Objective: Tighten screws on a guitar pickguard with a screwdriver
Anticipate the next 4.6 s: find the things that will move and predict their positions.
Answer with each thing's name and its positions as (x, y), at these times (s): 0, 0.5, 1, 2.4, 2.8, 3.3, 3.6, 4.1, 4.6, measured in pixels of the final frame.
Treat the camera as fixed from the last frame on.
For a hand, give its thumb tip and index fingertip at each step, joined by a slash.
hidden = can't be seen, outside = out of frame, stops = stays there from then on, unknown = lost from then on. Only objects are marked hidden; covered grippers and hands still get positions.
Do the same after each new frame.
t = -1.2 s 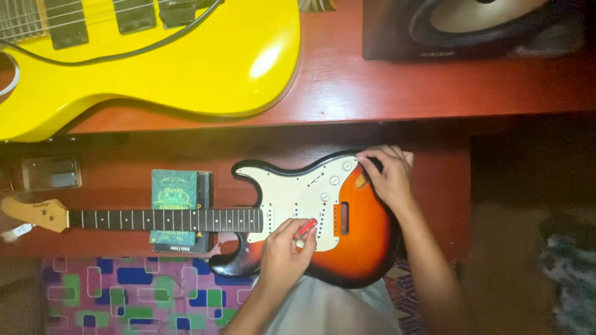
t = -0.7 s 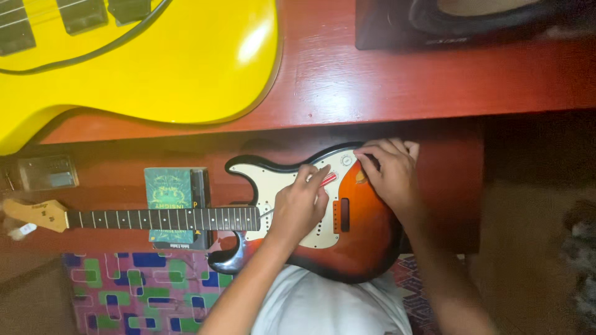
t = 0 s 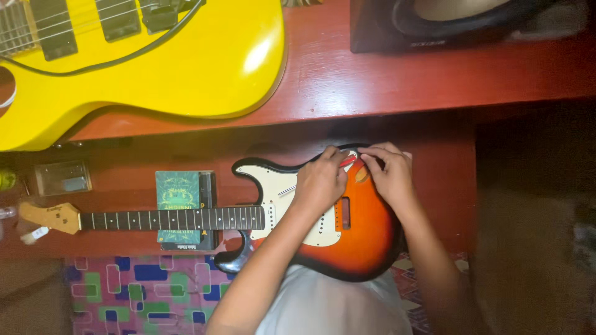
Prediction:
red-handled screwdriver: (337, 167) (349, 160) (411, 171) (382, 166) (374, 173) (365, 165) (368, 162) (374, 166) (369, 167)
left hand: (340, 172)/(347, 157) (343, 173)/(346, 164) (345, 169)/(345, 158) (340, 165)/(348, 151) (384, 181)/(382, 170) (377, 173)/(373, 162) (377, 172)/(375, 160) (380, 175)/(385, 163) (379, 176)/(381, 164)
right hand: (363, 157)/(360, 152) (349, 159)/(351, 156) (412, 167)/(402, 163) (374, 162)/(376, 160) (373, 164)/(372, 166) (372, 168)/(370, 163) (373, 156)/(379, 162) (371, 167)/(373, 161) (374, 171)/(371, 173)

